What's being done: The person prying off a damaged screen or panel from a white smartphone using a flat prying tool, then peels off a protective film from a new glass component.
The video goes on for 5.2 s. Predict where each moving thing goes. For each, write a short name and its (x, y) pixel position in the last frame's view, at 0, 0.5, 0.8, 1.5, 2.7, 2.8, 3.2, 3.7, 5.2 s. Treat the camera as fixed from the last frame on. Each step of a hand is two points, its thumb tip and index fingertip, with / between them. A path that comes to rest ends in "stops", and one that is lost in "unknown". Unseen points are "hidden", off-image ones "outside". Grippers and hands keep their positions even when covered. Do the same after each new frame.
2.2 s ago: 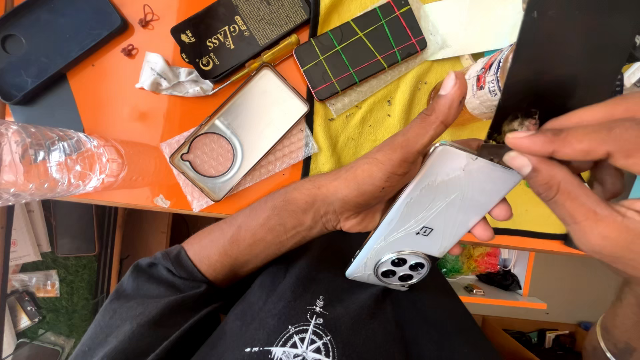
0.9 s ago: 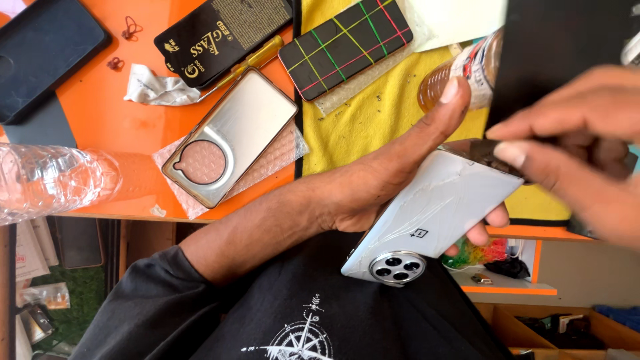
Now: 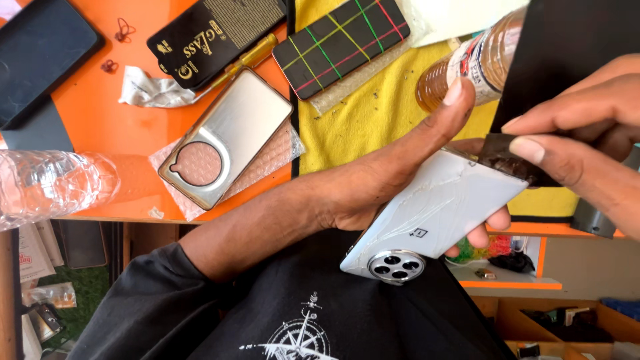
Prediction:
large thin black prying sheet: (575, 50) (577, 51) (551, 56) (546, 59) (546, 63) (547, 61) (549, 66) (549, 67) (598, 119)
small dark razor blade: (500, 147) (483, 150) (472, 148) (468, 161) (465, 159) (465, 161) (468, 176) (469, 182) hidden
left hand: (440, 92)/(510, 179) (436, 89)/(503, 185) (439, 91)/(494, 183) (441, 97)/(499, 183) (442, 98)/(489, 220) (441, 100)/(494, 213) (431, 101)/(507, 193) (427, 103)/(507, 196) (442, 225)/(490, 250)
right hand: (526, 145)/(518, 133) (510, 154)/(512, 134) (496, 149)/(502, 134) (498, 166)/(497, 149) (492, 157)/(494, 144) (494, 160)/(494, 147) (500, 183)/(496, 167) (499, 186)/(493, 169) (523, 251)/(511, 230)

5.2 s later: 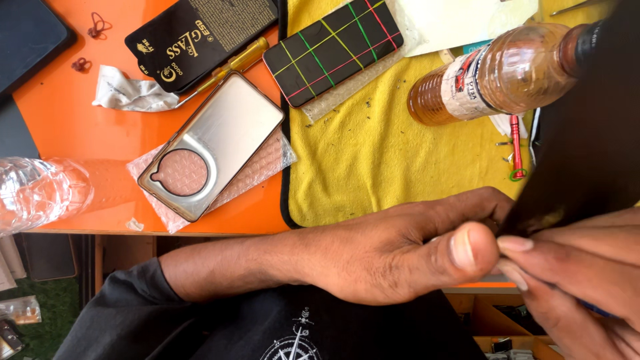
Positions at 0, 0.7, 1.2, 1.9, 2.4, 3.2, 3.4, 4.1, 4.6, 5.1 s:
white smartphone with cracked back: hidden hidden (430, 249) (399, 213) (414, 219) (416, 223) (415, 222) (417, 222) (408, 225) (407, 226)
large thin black prying sheet: (590, 135) (582, 113) (590, 119) (517, 52) (582, 92) (561, 95) (562, 95) (589, 112) (585, 142) (582, 153)
small dark razor blade: hidden hidden (629, 231) hidden hidden hidden hidden (418, 164) stops
left hand: (462, 244)/(490, 258) (475, 238)/(501, 260) (431, 177)/(495, 226) (380, 72)/(469, 175) (427, 95)/(477, 225) (441, 99)/(464, 237) (432, 94)/(474, 231) (433, 227)/(456, 240) (446, 210)/(441, 253) (446, 219)/(438, 251)
right hand: (516, 257)/(507, 238) (510, 268)/(499, 246) (514, 234)/(516, 216) (481, 171)/(466, 156) (506, 142)/(511, 124) (475, 142)/(486, 136) (484, 147)/(498, 127) (507, 152)/(517, 140) (505, 183)/(508, 171) (499, 179)/(501, 181)

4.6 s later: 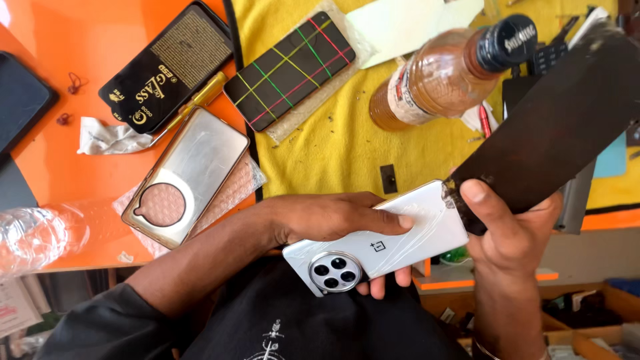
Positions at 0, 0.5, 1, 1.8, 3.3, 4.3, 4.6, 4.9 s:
white smartphone with cracked back: (378, 238) (377, 239) (375, 236) (371, 240) (373, 246) (370, 218) (378, 209) (370, 204)
large thin black prying sheet: (550, 130) (549, 143) (543, 128) (531, 135) (516, 134) (530, 160) (527, 169) (535, 136)
left hand: (410, 220)/(419, 263) (410, 229)/(416, 261) (406, 227)/(408, 262) (406, 234)/(407, 265) (409, 238)/(408, 260) (389, 208)/(412, 227) (390, 184)/(416, 202) (379, 174)/(403, 187)
right hand: (473, 183)/(478, 169) (466, 180)/(472, 181) (461, 174)/(472, 172) (453, 182)/(471, 171) (448, 182)/(465, 165) (464, 192)/(463, 187) (463, 174)/(469, 174) (458, 176)/(463, 168)

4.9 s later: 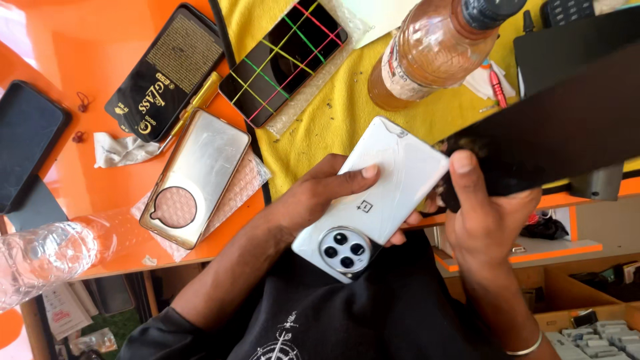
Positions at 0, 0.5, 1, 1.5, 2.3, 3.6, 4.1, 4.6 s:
white smartphone with cracked back: (371, 198) (388, 202) (382, 196) (377, 192) (389, 197) (385, 198) (385, 199) (411, 206)
large thin black prying sheet: (555, 110) (554, 81) (534, 89) (522, 87) (541, 145) (533, 125) (533, 139) (516, 274)
left hand: (375, 167)/(408, 176) (388, 166)/(396, 138) (406, 194)/(389, 119) (413, 211)/(372, 129) (421, 214)/(389, 149) (415, 208)/(390, 145) (414, 208)/(389, 146) (430, 238)/(389, 190)
right hand: (465, 163)/(473, 152) (460, 135)/(463, 127) (439, 140)/(448, 138) (423, 135)/(432, 138) (466, 179)/(494, 149) (442, 191)/(450, 173) (435, 195)/(446, 175) (470, 258)/(478, 232)

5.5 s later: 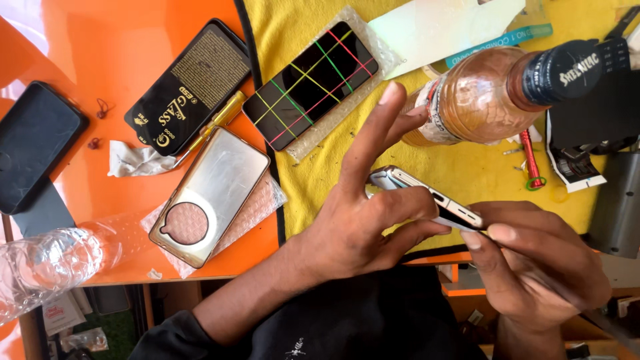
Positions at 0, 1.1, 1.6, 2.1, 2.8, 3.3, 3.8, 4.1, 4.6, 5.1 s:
white smartphone with cracked back: (428, 200) (417, 227) (428, 206) (455, 233) (419, 235) (439, 245) (425, 215) (406, 228) (367, 226) (373, 227)
large thin black prying sheet: (565, 295) (518, 326) (554, 288) (559, 310) (554, 298) (551, 289) (588, 183) (616, 105) (451, 97) (466, 87)
plastic bottle of amber liquid with dark cap: (490, 98) (490, 98) (490, 98) (490, 98) (490, 98) (490, 98) (490, 98) (490, 90) outside (570, 108)
left hand: (451, 230)/(426, 202) (432, 241)/(414, 228) (457, 247)/(432, 200) (470, 279)/(468, 255) (435, 272)/(428, 258) (434, 248)/(427, 218) (448, 238)/(420, 212) (441, 234)/(385, 166) (375, 170)/(358, 147) (383, 160)/(369, 143)
right hand: (477, 237)/(502, 223) (499, 347)/(469, 275) (471, 271)/(506, 205) (533, 270)/(540, 181) (396, 244)/(352, 220) (386, 234)/(345, 190) unknown

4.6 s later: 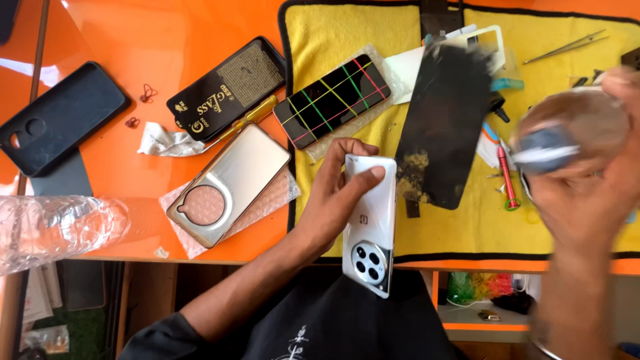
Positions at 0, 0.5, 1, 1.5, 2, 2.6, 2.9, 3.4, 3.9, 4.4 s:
large thin black prying sheet: (443, 125) (454, 118) (456, 120) (445, 124) (443, 127) (453, 125) (435, 129) (489, 178) (482, 153) (476, 147)
plastic bottle of amber liquid with dark cap: (570, 135) (527, 122) (525, 127) (553, 148) (533, 164) stops
left hand: (381, 175)/(366, 159) (389, 167)/(375, 156) (374, 161)/(374, 158) (376, 169)/(367, 156) (387, 187)/(366, 163) (394, 168)/(366, 167) (383, 168)/(363, 163) (390, 166)/(354, 169) (385, 159)/(351, 170) (376, 160)/(352, 172)
right hand: (514, 144)/(599, 102) (500, 136)/(520, 91) (493, 143)/(518, 91) (490, 170)/(548, 133) (478, 199)/(530, 167) (415, 175)/(414, 179) (400, 182)/(401, 182) (396, 194)/(404, 186) (389, 199)/(401, 176) (388, 205)/(398, 182)

